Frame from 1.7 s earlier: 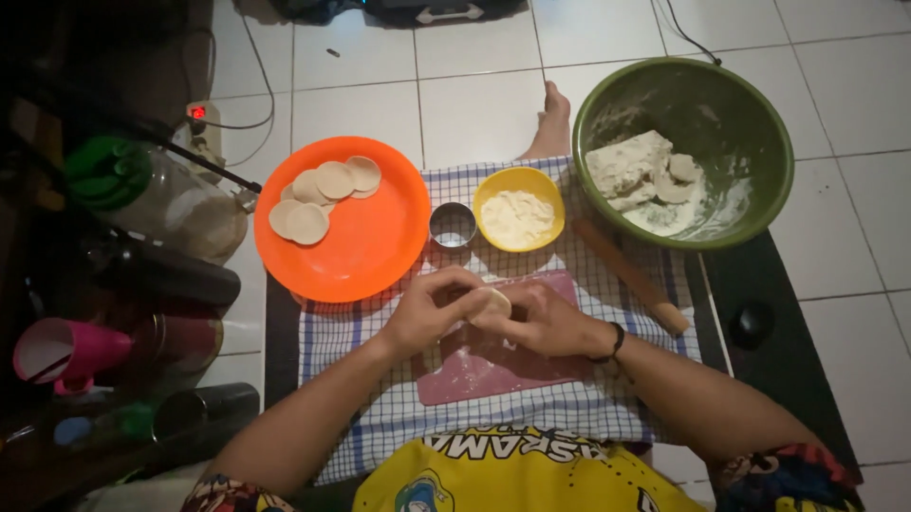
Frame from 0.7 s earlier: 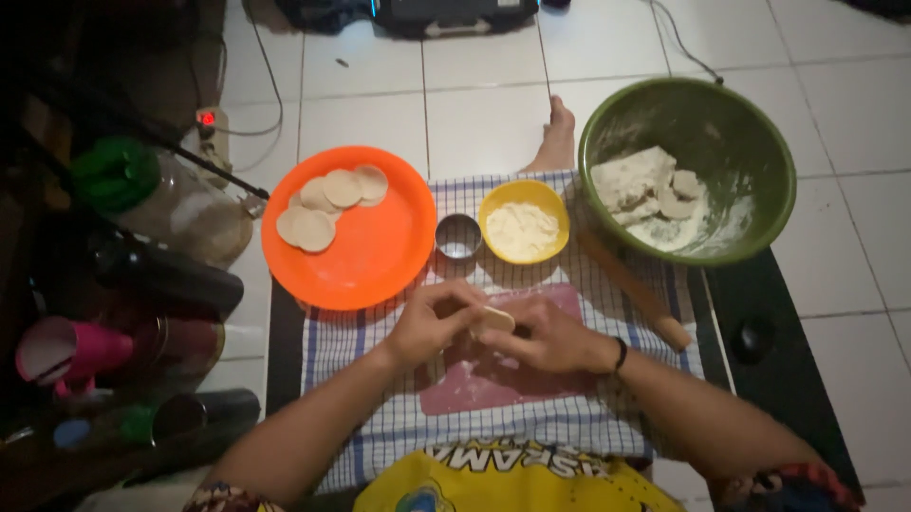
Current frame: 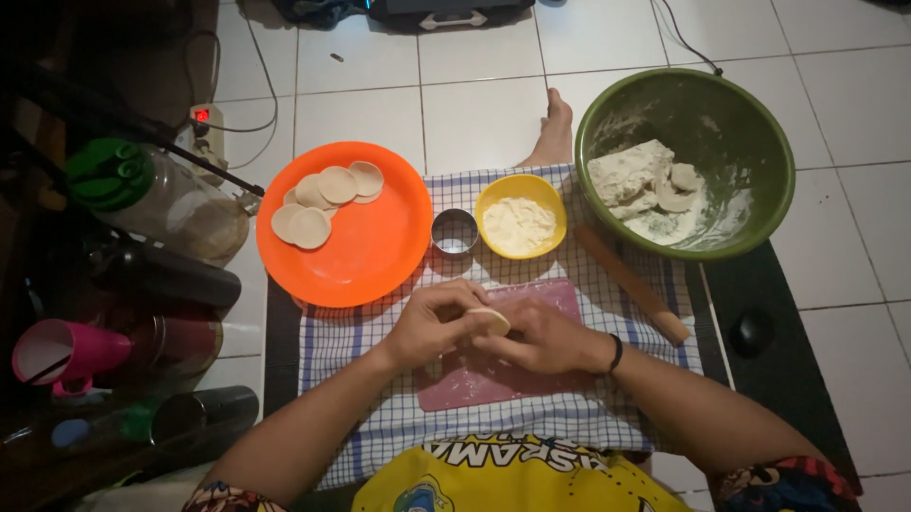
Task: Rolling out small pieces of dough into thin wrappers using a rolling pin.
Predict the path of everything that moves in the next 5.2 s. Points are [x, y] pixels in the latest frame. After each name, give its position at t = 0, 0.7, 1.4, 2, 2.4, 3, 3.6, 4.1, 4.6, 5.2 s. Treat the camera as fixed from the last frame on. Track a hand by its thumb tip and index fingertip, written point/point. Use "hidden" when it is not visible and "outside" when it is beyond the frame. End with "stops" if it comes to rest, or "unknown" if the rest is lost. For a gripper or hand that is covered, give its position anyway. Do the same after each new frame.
round dough wrapper: [488, 321] [488, 321] [490, 317] [494, 326] [490, 315] [492, 315] [496, 321] [492, 300] [492, 303] [494, 309]
left hand: [492, 325]/[489, 319] [488, 313]/[486, 329] [499, 322]/[479, 351] [493, 321]/[482, 349] [482, 311]/[469, 348] [487, 307]/[478, 341] [486, 312]/[474, 342] [483, 303]/[472, 340] [489, 308]/[475, 341] [488, 302]/[473, 332]
right hand: [484, 346]/[495, 352] [485, 330]/[507, 349] [496, 326]/[509, 350] [490, 343]/[500, 349] [486, 340]/[495, 347] [490, 341]/[498, 346] [493, 334]/[505, 347] [495, 319]/[504, 340] [502, 305]/[505, 324] [495, 315]/[517, 340]

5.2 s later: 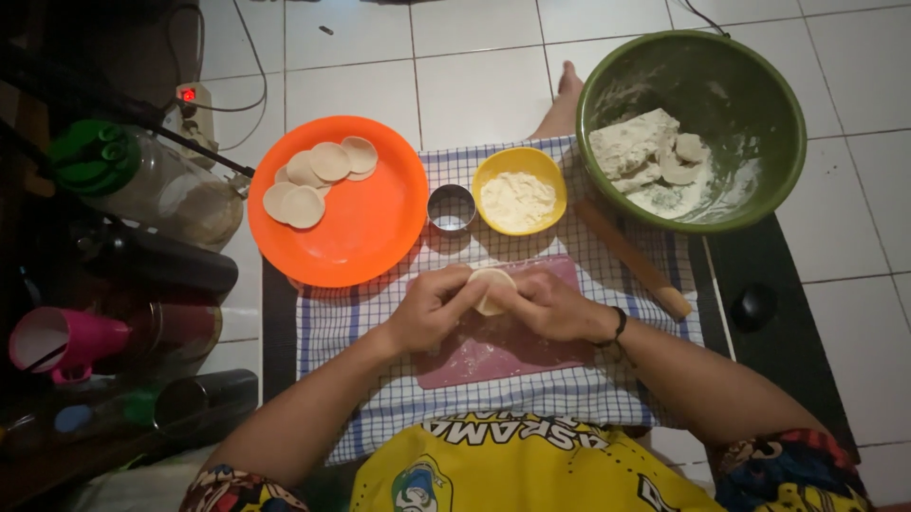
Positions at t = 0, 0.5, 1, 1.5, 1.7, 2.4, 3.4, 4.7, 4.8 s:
round dough wrapper: [491, 289] [495, 304] [495, 309] [481, 295] [477, 304] [480, 307] [484, 288] [478, 287] [476, 290]
left hand: [485, 282]/[469, 312] [483, 290]/[483, 308] [490, 291]/[491, 301] [480, 284]/[483, 287] [486, 293]/[485, 296] [485, 298]/[483, 295] [480, 278]/[481, 274] [476, 278]/[474, 271] [479, 282]/[482, 275]
right hand: [492, 295]/[514, 320] [493, 295]/[503, 318] [492, 293]/[500, 321] [490, 296]/[507, 322] [480, 309]/[495, 326] [482, 309]/[492, 322] [487, 287]/[497, 308] [485, 292]/[493, 309] [487, 296]/[495, 311]

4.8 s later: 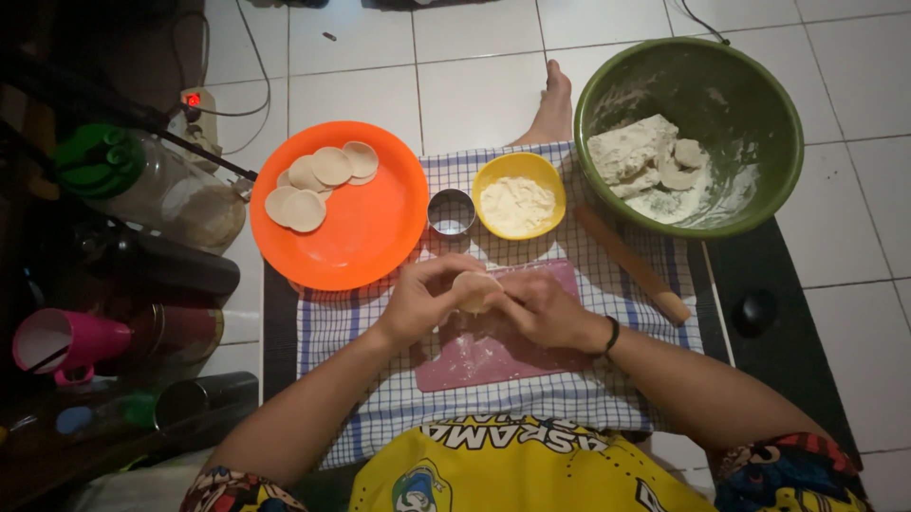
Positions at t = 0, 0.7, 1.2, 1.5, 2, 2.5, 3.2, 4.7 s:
right hand: [487, 297]/[495, 312] [482, 297]/[493, 317] [491, 280]/[503, 299] [489, 280]/[506, 305] [489, 293]/[504, 314] [499, 275]/[510, 299] [488, 299]/[507, 318] [476, 326]/[479, 317]

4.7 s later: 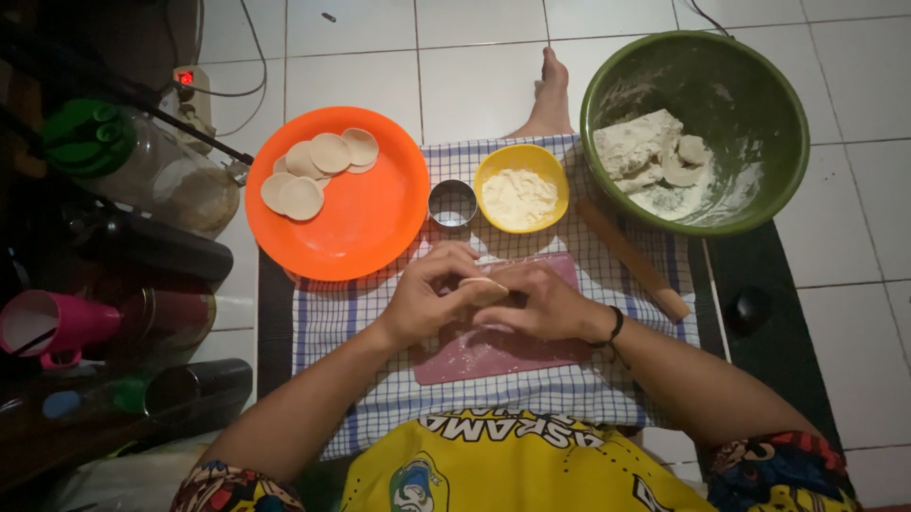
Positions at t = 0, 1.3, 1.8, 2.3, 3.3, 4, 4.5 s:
round dough wrapper: [483, 290] [477, 276] [474, 270] [471, 285] [474, 278] [478, 284] [485, 270]
left hand: [489, 289]/[485, 280] [483, 270]/[478, 263] [476, 262]/[476, 256] [498, 286]/[492, 269] [487, 282]/[478, 271] [480, 275]/[476, 276] [466, 258]/[473, 262]
right hand: [476, 318]/[480, 309] [484, 279]/[484, 268] [481, 289]/[480, 226] [477, 308]/[474, 262] [482, 291]/[478, 288] [475, 312]/[480, 301] [490, 279]/[496, 286]

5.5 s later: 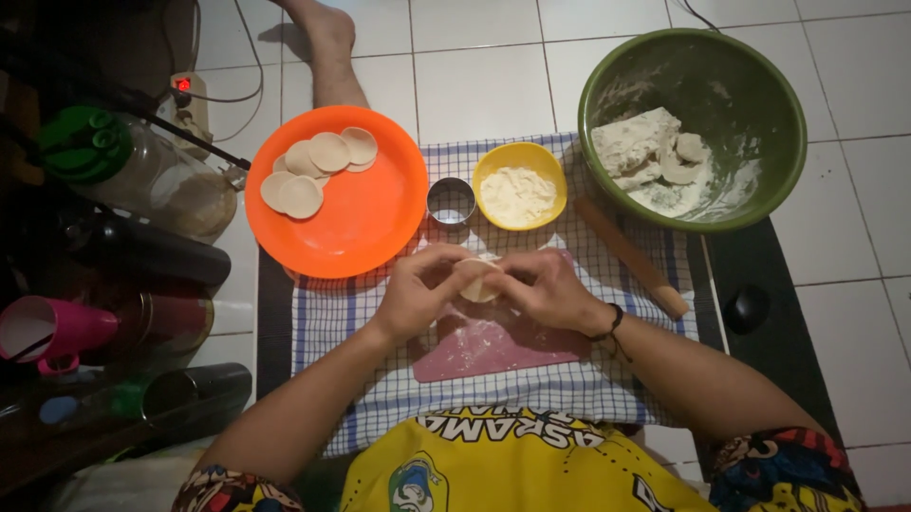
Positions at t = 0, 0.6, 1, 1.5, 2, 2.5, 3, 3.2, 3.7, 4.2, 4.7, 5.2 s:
left hand: [481, 274]/[481, 268] [470, 264]/[472, 259] [475, 268]/[477, 266] [480, 270]/[478, 244] [480, 275]/[478, 271] [475, 269]/[475, 266] [482, 284]/[481, 264] [478, 280]/[478, 275] [475, 269]/[475, 263] [475, 274]/[475, 279] [482, 282]/[478, 279] [479, 277]/[479, 272]
right hand: [486, 280]/[487, 284] [490, 267]/[491, 266] [480, 289]/[480, 269] [484, 281]/[485, 268] [477, 295]/[481, 281] [485, 273]/[486, 269] [480, 289]/[485, 281] [482, 295]/[480, 285] [478, 286]/[484, 280] [481, 285]/[490, 287] [483, 292]/[486, 285] [476, 299]/[485, 288]

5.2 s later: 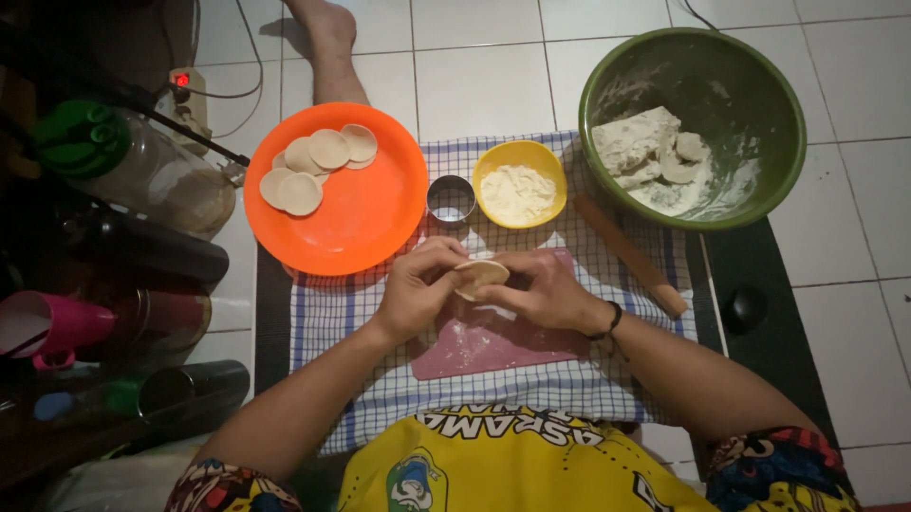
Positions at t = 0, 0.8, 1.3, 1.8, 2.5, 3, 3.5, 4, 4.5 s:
left hand: [477, 276]/[477, 271] [470, 265]/[472, 262] [478, 274]/[474, 269] [479, 263]/[476, 252] [482, 280]/[477, 262] [477, 274]/[475, 269] [484, 288]/[476, 286] [477, 279]/[479, 280] [473, 276]/[475, 275]
right hand: [474, 297]/[483, 287] [485, 293]/[488, 272] [479, 289]/[485, 277] [480, 273]/[481, 247] [484, 286]/[487, 274] [473, 292]/[483, 293] [473, 300]/[481, 300] [476, 297]/[495, 306] [471, 296]/[487, 307]

